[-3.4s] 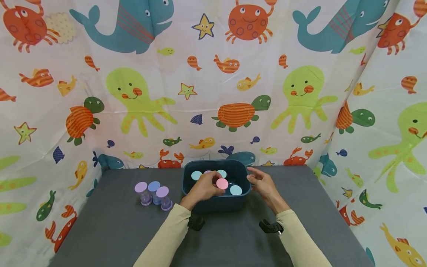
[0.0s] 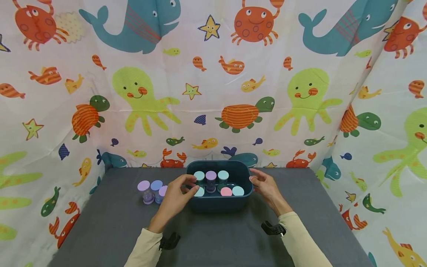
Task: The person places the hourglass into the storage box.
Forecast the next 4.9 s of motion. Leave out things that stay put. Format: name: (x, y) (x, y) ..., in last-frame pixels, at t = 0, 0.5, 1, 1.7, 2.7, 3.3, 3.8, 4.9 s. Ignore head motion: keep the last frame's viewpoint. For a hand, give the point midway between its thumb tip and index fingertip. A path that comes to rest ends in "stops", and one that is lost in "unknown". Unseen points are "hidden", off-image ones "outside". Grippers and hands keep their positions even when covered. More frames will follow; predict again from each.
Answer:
purple hourglass: (146, 192) (146, 192) (146, 192) (146, 192) (146, 192) (146, 192) (144, 192) (131, 190)
left hand: (200, 182) (178, 179) (152, 174) (131, 176) (142, 183) (148, 185) (146, 184) (130, 183)

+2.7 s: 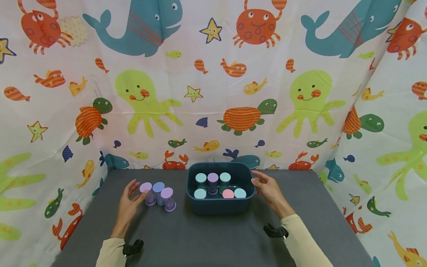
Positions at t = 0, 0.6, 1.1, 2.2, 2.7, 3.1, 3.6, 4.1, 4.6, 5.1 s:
purple hourglass: (148, 194) (148, 194) (146, 194) (133, 193) (133, 185) (142, 179) (157, 174) (171, 172) (187, 170) (203, 171)
left hand: (144, 184) (150, 187) (149, 186) (132, 185) (131, 177) (139, 170) (156, 167) (170, 163) (188, 162) (204, 163)

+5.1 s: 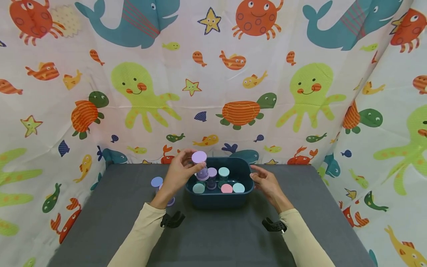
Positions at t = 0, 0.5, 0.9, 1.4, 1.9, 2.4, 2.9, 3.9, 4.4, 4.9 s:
purple hourglass: (201, 166) (207, 172) (211, 177) (214, 184) (212, 185) (213, 187) stops
left hand: (203, 158) (210, 163) (215, 171) (218, 182) (216, 183) (215, 186) (215, 188) (217, 183) (212, 176) (200, 178)

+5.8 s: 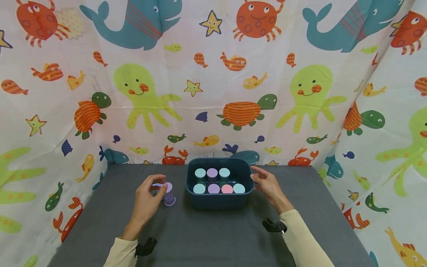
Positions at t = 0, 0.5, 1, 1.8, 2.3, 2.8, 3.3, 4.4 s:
blue hourglass: (157, 188) (157, 188) (157, 188) (158, 188) (150, 188) (144, 184) (151, 177) (195, 160)
left hand: (169, 180) (157, 178) (158, 179) (160, 180) (152, 178) (145, 174) (151, 167) (196, 150)

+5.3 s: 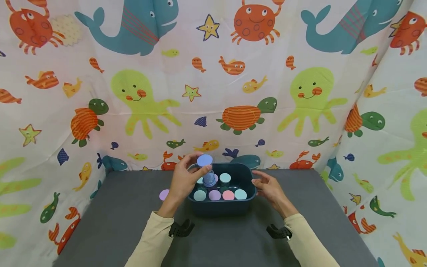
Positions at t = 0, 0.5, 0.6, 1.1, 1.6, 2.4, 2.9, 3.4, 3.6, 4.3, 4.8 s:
blue hourglass: (207, 171) (219, 166) (220, 166) (228, 167) (234, 169) (239, 173) (236, 177) (238, 180) stops
left hand: (209, 161) (219, 158) (221, 158) (229, 157) (238, 160) (242, 165) (240, 172) (242, 176) (241, 177) (238, 168) (224, 160)

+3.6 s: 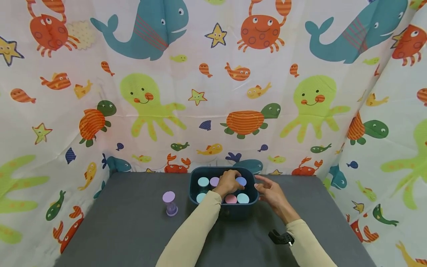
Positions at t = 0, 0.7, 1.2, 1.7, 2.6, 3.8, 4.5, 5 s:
left hand: (244, 181) (241, 173) (227, 163) (211, 162) (175, 183) (172, 196) (173, 196) (171, 188)

